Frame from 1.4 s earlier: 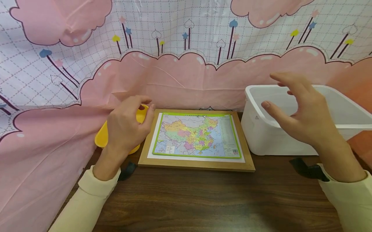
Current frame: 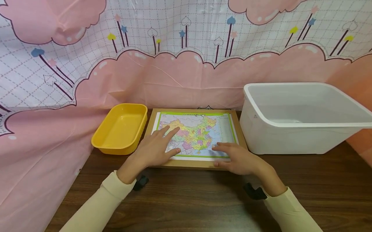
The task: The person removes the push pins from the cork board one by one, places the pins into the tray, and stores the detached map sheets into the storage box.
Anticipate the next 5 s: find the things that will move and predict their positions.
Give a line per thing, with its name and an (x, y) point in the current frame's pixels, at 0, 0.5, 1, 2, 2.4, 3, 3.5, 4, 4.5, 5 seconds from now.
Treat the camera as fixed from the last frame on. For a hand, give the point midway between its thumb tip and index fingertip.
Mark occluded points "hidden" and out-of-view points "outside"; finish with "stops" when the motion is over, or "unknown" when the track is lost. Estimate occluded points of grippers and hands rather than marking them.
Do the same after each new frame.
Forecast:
left hand: (182, 138) (182, 133) (185, 116) (203, 105) (208, 101) (204, 115) (202, 119) (200, 118) stops

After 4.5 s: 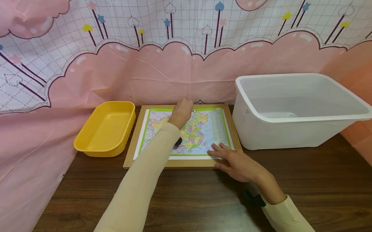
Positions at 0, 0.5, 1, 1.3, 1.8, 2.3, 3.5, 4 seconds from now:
left hand: (191, 112) (191, 111) (191, 112) (191, 113) (187, 112) (184, 103) (143, 103) (123, 105)

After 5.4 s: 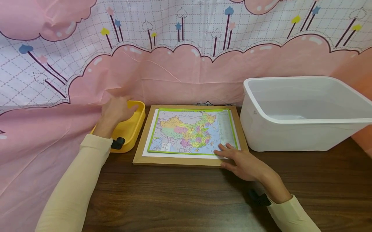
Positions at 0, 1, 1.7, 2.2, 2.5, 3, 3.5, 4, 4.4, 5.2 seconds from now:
left hand: (139, 102) (166, 98) (193, 101) (200, 102) (203, 102) (208, 101) (210, 100) (208, 108) (206, 114) (203, 120)

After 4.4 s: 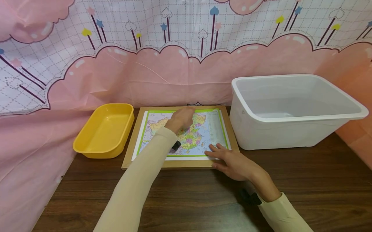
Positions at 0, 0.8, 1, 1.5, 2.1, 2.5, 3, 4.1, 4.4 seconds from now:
left hand: (196, 115) (193, 121) (192, 119) (194, 117) (195, 116) (194, 116) (192, 111) (189, 102) (176, 102)

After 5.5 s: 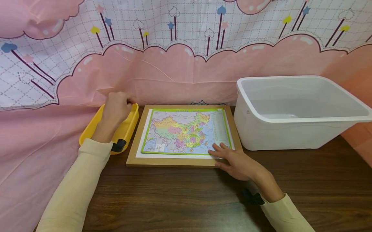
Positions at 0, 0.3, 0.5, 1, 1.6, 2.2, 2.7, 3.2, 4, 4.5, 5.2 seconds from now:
left hand: (136, 102) (128, 104) (126, 105) (127, 110) (133, 109) (137, 105) (143, 107) (148, 112) (155, 117) (158, 119) (158, 122)

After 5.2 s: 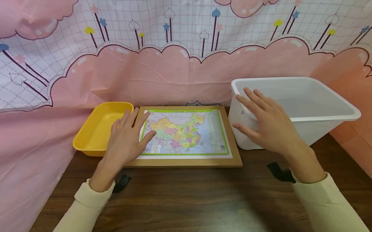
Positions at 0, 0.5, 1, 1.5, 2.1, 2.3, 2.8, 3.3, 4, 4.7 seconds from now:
left hand: (154, 123) (156, 123) (158, 124) (157, 125) (158, 126) (160, 124) (160, 114) (160, 109) (161, 119) (154, 118)
right hand: (238, 112) (283, 109) (290, 115) (291, 115) (292, 119) stops

